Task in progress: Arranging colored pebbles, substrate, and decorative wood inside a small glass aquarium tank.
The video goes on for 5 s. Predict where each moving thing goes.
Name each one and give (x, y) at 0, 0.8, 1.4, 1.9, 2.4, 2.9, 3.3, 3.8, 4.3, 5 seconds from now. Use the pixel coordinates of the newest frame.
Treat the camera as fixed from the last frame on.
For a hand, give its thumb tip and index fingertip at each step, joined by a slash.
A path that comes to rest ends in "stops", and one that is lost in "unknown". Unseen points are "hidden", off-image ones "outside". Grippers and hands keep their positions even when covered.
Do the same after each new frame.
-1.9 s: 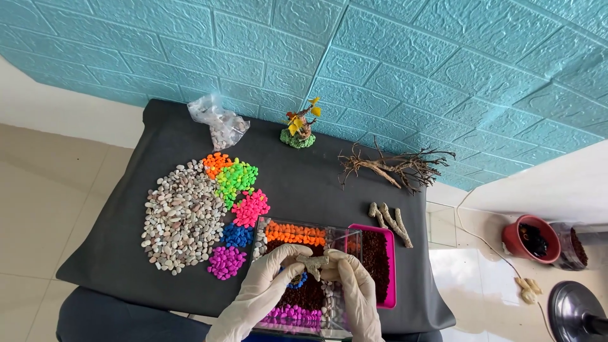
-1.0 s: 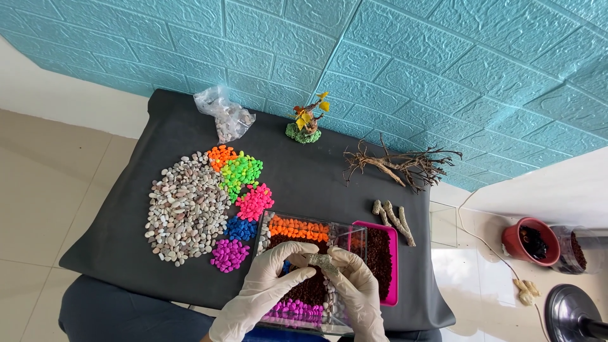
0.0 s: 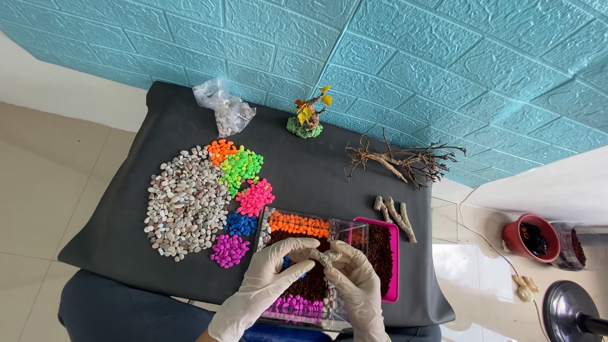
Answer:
small forked piece of pale wood: (323, 256) (325, 259) (324, 259) (325, 257) (323, 252) (335, 237) (335, 239) (336, 240) hidden hidden
left hand: (313, 265)/(319, 244) (306, 253)/(313, 245) (311, 260)/(316, 247) (289, 250)/(300, 228) (281, 250)/(293, 228) (274, 254)/(288, 227) (284, 254)/(294, 229) stops
right hand: (327, 271)/(335, 244) (325, 272)/(325, 255) (342, 260)/(327, 249) (332, 263)/(337, 250) (328, 257)/(326, 245) (346, 238)/(343, 239) (342, 241)/(343, 240) (347, 237)/(345, 241) (350, 235)/(345, 241) (353, 237)/(349, 243)

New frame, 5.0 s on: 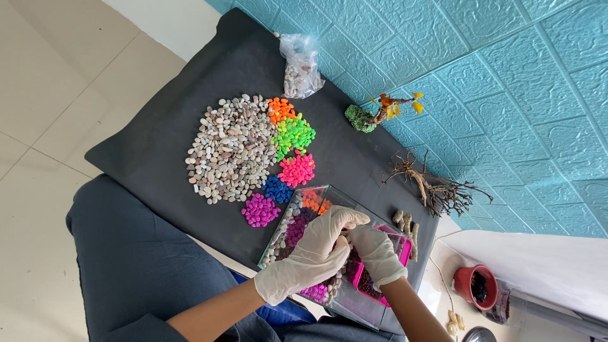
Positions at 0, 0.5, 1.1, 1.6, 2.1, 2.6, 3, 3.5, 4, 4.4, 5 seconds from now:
small forked piece of pale wood: hidden hidden (369, 259) (368, 247) hidden hidden hidden hidden (349, 239) stops
left hand: (337, 238)/(364, 220) (336, 242)/(366, 221) (359, 251)/(370, 243) (351, 231)/(366, 219) (349, 232)/(363, 219) (348, 233)/(363, 217) (347, 234)/(363, 218) (349, 233)/(364, 217) (329, 211)/(338, 200) (304, 209)/(307, 195) (330, 220)/(335, 231)
right hand: (364, 237)/(359, 242) (376, 238)/(367, 242) (378, 249)/(392, 271) (373, 255)/(371, 243) (356, 239)/(359, 232) (352, 240)/(353, 235) (350, 239)/(351, 228) (354, 252)/(354, 231) (419, 276)/(414, 261) (381, 283)/(396, 263) (375, 284)/(392, 262)

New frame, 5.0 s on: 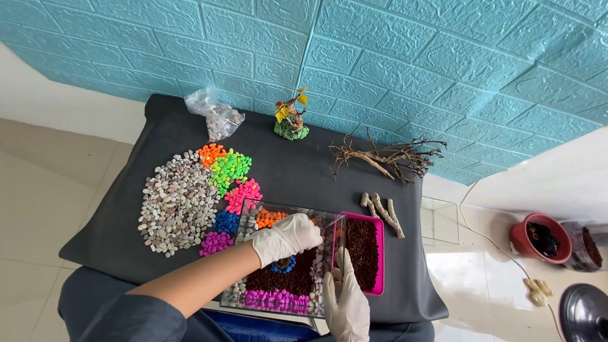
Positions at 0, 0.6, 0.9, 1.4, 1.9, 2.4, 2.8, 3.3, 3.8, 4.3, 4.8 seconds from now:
left hand: (298, 230)/(306, 239) (301, 234)/(309, 240) (301, 234)/(309, 240) (260, 223)/(267, 210) (245, 240)/(237, 211) (244, 239)/(234, 208) (248, 240)/(237, 208) (244, 239)/(235, 208) (245, 242)/(235, 210) (240, 237)/(233, 206) (173, 240)/(182, 227)
right hand: (329, 275)/(347, 247) (327, 273)/(346, 245) (327, 273)/(344, 244) (328, 273)/(348, 245) (331, 272)/(345, 244) (320, 247)/(305, 239) (313, 255)/(313, 244) (306, 252)/(306, 233) (359, 270)/(358, 256) (354, 271)/(354, 259) (327, 285)/(358, 242)

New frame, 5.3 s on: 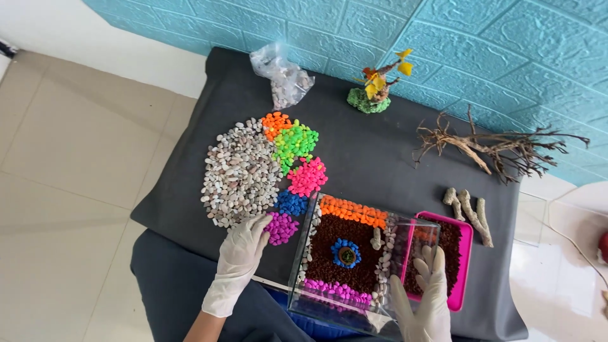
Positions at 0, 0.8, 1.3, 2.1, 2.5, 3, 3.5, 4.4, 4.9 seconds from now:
left hand: (267, 231)/(270, 216) (261, 229)/(273, 217) (267, 232)/(276, 220) (243, 201)/(246, 192) (280, 193)/(284, 189) (276, 213)/(278, 204) (269, 217)/(274, 206) (264, 211)/(271, 202) (260, 196)/(261, 178)
right hand: (395, 284)/(446, 246) (395, 283)/(442, 251) (392, 284)/(439, 251) (395, 283)/(442, 250) (396, 283)/(441, 250) (396, 283)/(442, 250) (397, 283)/(441, 252) (393, 279)/(437, 250) (414, 260)/(432, 255)

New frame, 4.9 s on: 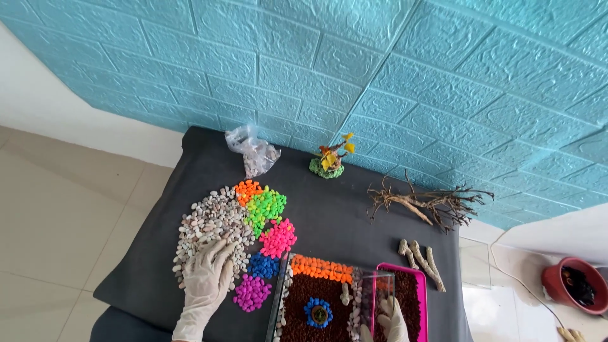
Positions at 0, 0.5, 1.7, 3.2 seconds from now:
left hand: (232, 261)/(233, 243) (231, 257)/(233, 242) (263, 286)/(257, 257) unknown
right hand: (378, 308)/(394, 302) (361, 326)/(392, 294) (361, 334)/(394, 296) unknown

